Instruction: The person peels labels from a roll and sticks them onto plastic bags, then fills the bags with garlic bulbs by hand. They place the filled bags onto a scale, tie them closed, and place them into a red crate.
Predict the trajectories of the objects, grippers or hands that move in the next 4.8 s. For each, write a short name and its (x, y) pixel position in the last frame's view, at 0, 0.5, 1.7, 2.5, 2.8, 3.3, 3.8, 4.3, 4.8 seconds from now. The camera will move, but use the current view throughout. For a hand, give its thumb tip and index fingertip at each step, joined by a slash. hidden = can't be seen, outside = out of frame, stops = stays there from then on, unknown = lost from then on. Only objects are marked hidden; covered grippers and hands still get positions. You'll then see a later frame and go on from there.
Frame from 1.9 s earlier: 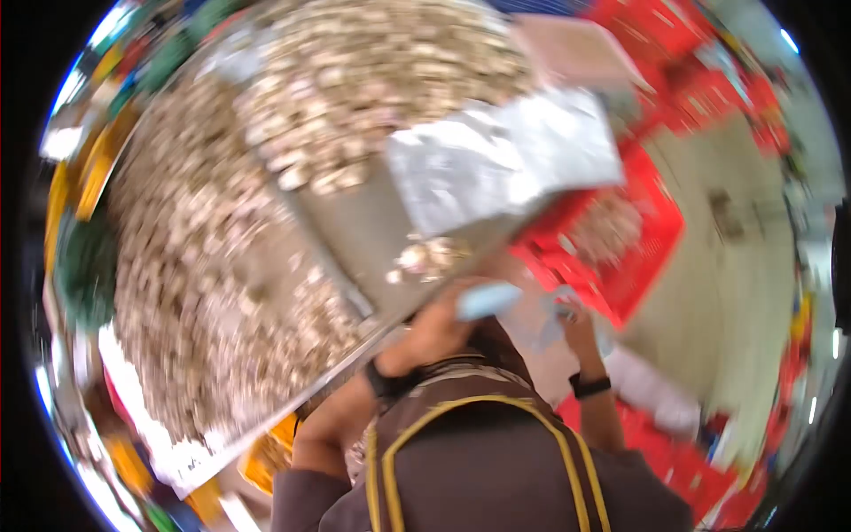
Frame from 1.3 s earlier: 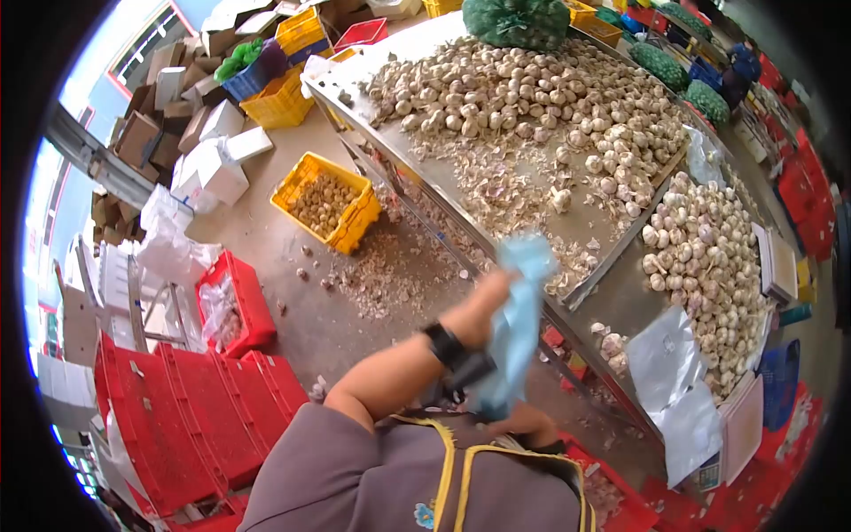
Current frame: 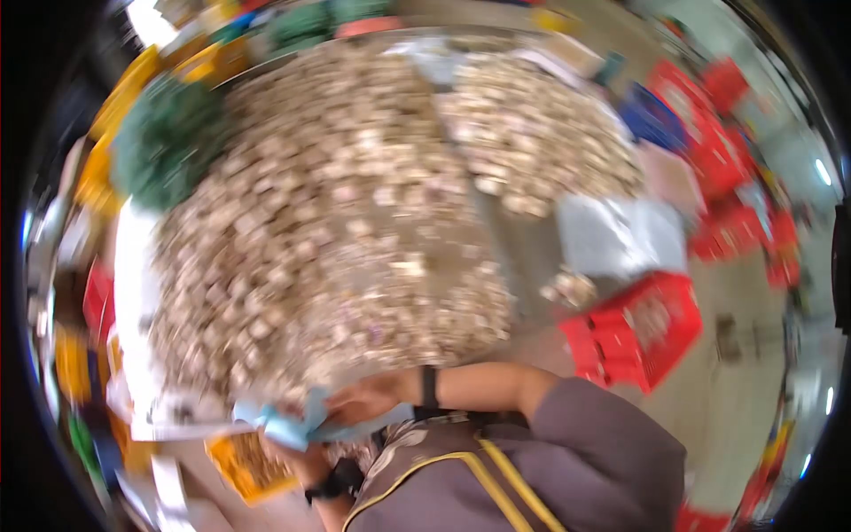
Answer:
light blue cloth: (303, 420) (217, 388) hidden hidden hidden hidden hidden hidden hidden
stack of clear plastic bags: (621, 235) (621, 235) (621, 235) (627, 236) (622, 233) (608, 241) (639, 240) (629, 249) (613, 249)
left hand: (265, 418)/(278, 415) (206, 390)/(190, 368) (355, 351)/(356, 337) (597, 233)/(573, 216) (597, 237)/(594, 227) (605, 226)/(596, 223) (627, 228)/(633, 199) (618, 233)/(616, 211) (593, 227)/(586, 215)
right hand: (323, 399)/(311, 422) (199, 363)/(203, 369) (597, 359)/(593, 356) (677, 253)/(679, 268) (661, 240)/(684, 237) (654, 248)/(658, 244) (674, 245)/(672, 240) (664, 244)/(666, 233) (654, 248)/(653, 249)

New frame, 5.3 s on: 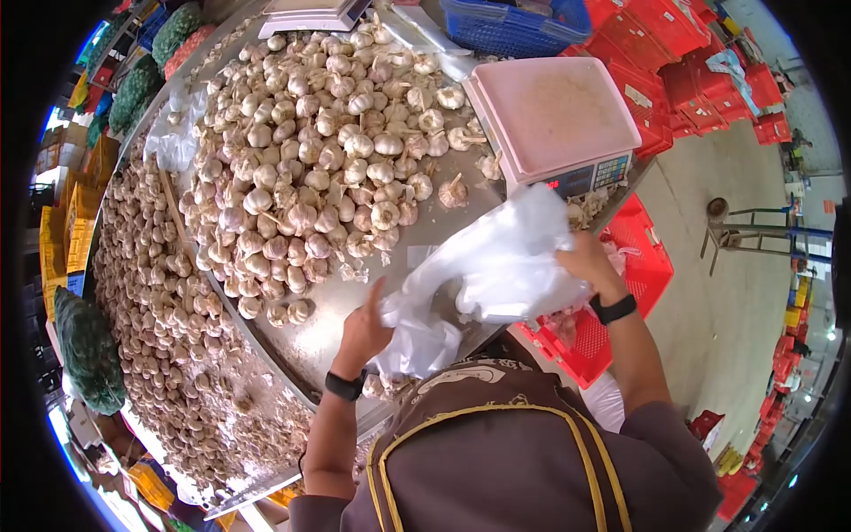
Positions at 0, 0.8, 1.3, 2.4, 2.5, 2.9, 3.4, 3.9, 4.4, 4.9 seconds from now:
stack of clear plastic bags: (508, 259) (610, 219) (606, 216) (484, 273) (480, 275) (488, 258) (487, 266) (534, 279) (503, 238) (507, 238)
crumpled clear plastic bag: (415, 339) (463, 20) outside stops
left hand: (394, 322)/(384, 279) outside (532, 9)/outside (380, 330)/(379, 317) (372, 338)/(370, 325) (339, 365)/(332, 349) (374, 358)/(370, 342) (449, 259)/(452, 259) (457, 197)/(465, 197) (309, 302)/(310, 300)
right hand: (555, 254)/(561, 250) (643, 260)/(638, 246) (642, 273)/(637, 260) (556, 275)/(557, 256) (552, 274)/(556, 252) (554, 261)/(562, 233) (509, 276)/(507, 276) (532, 286)/(541, 269) (449, 265)/(447, 244) (440, 364)/(423, 340)

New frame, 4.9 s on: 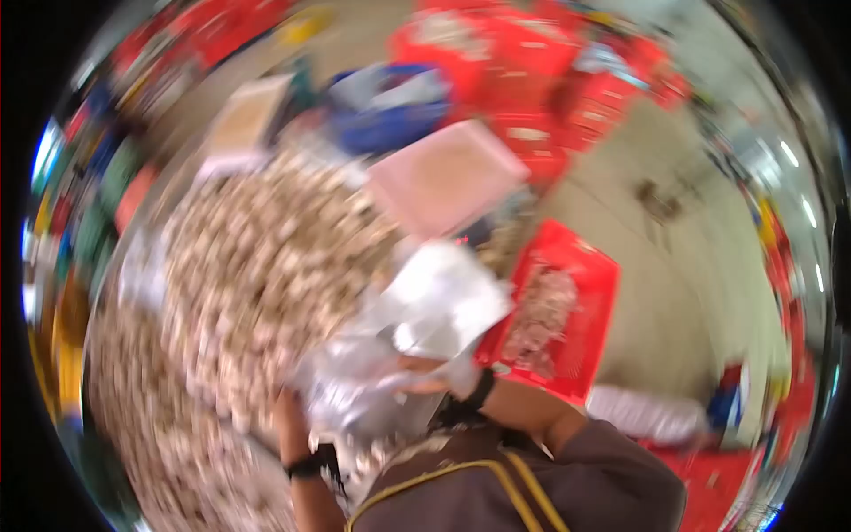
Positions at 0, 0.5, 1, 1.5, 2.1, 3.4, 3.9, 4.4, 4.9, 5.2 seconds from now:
clear labeled plastic bag: (362, 382) (340, 426) (322, 431) (331, 422) (312, 449) (268, 413) (305, 438) (349, 372) (474, 159) (479, 159)
bunch of garlic bulbs: hidden hidden hidden hidden hidden (295, 397) (332, 425) (357, 380) (445, 183) (458, 176)
left hand: (290, 395)/(290, 393) (284, 433)/(281, 423) (282, 431)/(281, 421) (323, 438)/(325, 438) (289, 462)/(284, 460) (235, 432)/(240, 426) (258, 452)/(258, 446) (275, 383)/(280, 382) (391, 163)/(394, 158) (505, 265)/(506, 240)
right hand: (412, 416)/(392, 402) (361, 370)/(340, 394) (346, 391)/(336, 403) (323, 427)/(326, 419) (335, 417)/(329, 416) (289, 338)/(290, 351) (357, 397)/(363, 404) (414, 317)/(413, 332) (537, 142)/(522, 152) (529, 151)/(518, 156)

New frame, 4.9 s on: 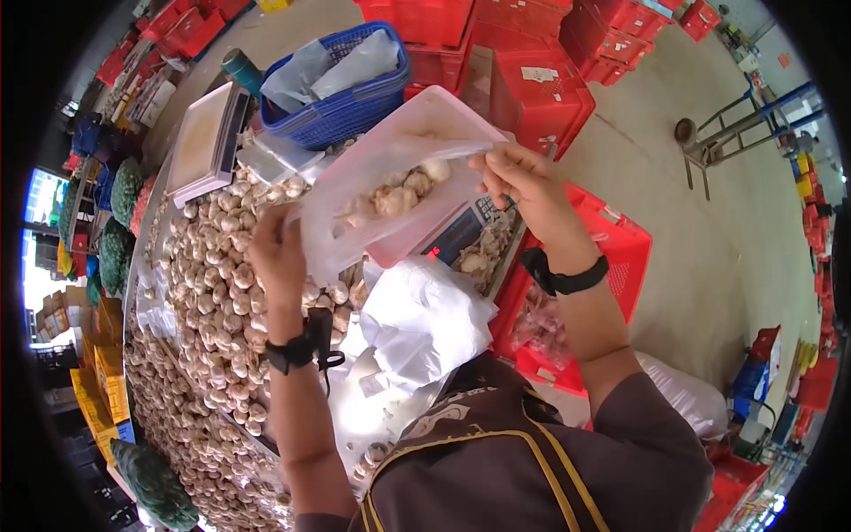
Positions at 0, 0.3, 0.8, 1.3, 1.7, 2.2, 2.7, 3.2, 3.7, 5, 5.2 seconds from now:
stack of clear plastic bags: (423, 319) (410, 319) (379, 360) (392, 358) stops
clear labeled plastic bag: (392, 197) (415, 178) (408, 172) (403, 168) (411, 158) (407, 161) (396, 180) (385, 187) (389, 180) (294, 458) (291, 474)
bunch of garlic bulbs: (396, 194) (416, 177) (413, 179) (413, 179) (413, 179) (413, 179) (413, 179) (413, 179) (413, 179) (319, 438) (322, 438)
garlic bulb: hidden hidden hidden hidden hidden hidden hidden (326, 319) (343, 282) hidden hidden
left hand: (289, 224)/(293, 213) (469, 313)/(471, 281) (439, 365)/(438, 344) (398, 201)/(395, 185) (418, 194)/(406, 181) (404, 206)/(380, 188) (310, 322)/(309, 312) (323, 311)/(320, 311) (354, 290)/(332, 277) (253, 470)/(250, 450) (304, 490)/(276, 462)
right hand: (495, 151)/(474, 168) (495, 151)/(482, 157) (476, 169)/(481, 155) (482, 168)/(478, 175) (494, 158)/(481, 165) (490, 162)/(481, 166) (466, 174)/(465, 163) (460, 176)/(459, 163) (460, 175)/(459, 162) (322, 423)/(302, 421) (313, 482)/(309, 474)

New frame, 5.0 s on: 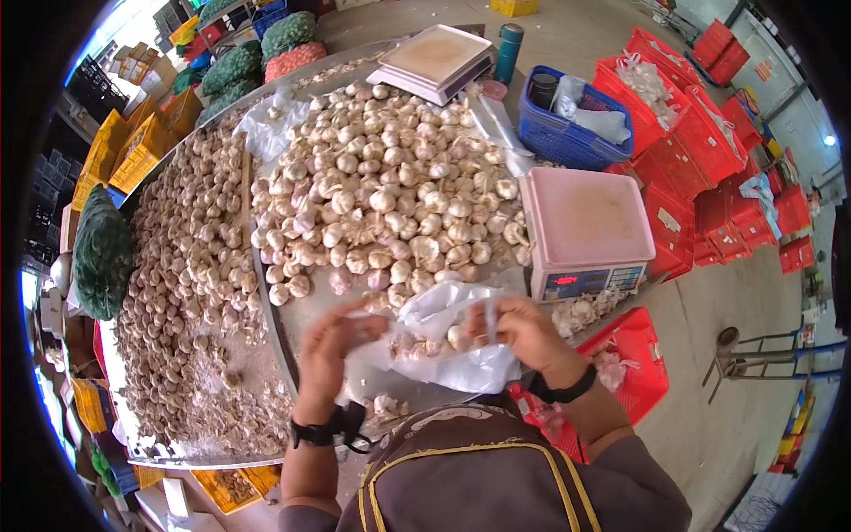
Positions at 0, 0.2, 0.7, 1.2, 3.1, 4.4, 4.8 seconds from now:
stack of clear plastic bags: (459, 332) (459, 332) (459, 332) (459, 332) (451, 338) (496, 323) (496, 323)
clear labeled plastic bag: (425, 339) (391, 355) (382, 355) (375, 358) hidden hidden hidden
clear labeled plastic bag: hidden hidden hidden hidden (362, 440) (318, 361) (295, 367)
bunch of garlic bulbs: (428, 343) (414, 347) (388, 354) hidden hidden hidden hidden
left hand: (348, 321)/(366, 299) (411, 378)/(405, 330) (361, 387)/(364, 380) (355, 386)/(375, 380) (287, 393)/(322, 392) (262, 343)/(263, 346) (247, 357)/(252, 358)
right hand: (498, 323)/(470, 311) (406, 377)/(395, 369) (444, 314)/(428, 313) (415, 336)/(401, 325) (390, 376)/(383, 375) (387, 337)/(396, 327) (322, 314)/(310, 324)

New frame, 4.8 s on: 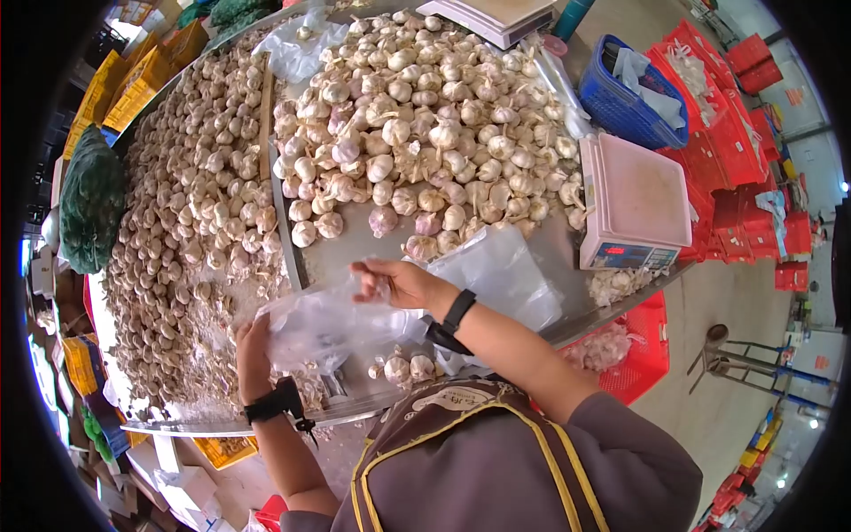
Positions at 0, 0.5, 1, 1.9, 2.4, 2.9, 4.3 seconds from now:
clear labeled plastic bag: (332, 326) (465, 262) (451, 211) (682, 203) (672, 203) (656, 200) (688, 205)
bunch of garlic bulbs: hidden (468, 240) (452, 212) (630, 195) (650, 199) stops
left hand: (267, 314)/(272, 313) (425, 209)/(438, 219) (387, 198)/(395, 196) (633, 143)/(632, 137) (563, 216)/(555, 205) (454, 360)/(443, 347) (686, 229)/(680, 208)
right hand: (373, 263)/(358, 275) (518, 235)/(506, 229) (527, 164)/(509, 166) (743, 235)/(730, 230) (711, 223)/(704, 217) (704, 226)/(699, 220) (722, 229)/(713, 222)

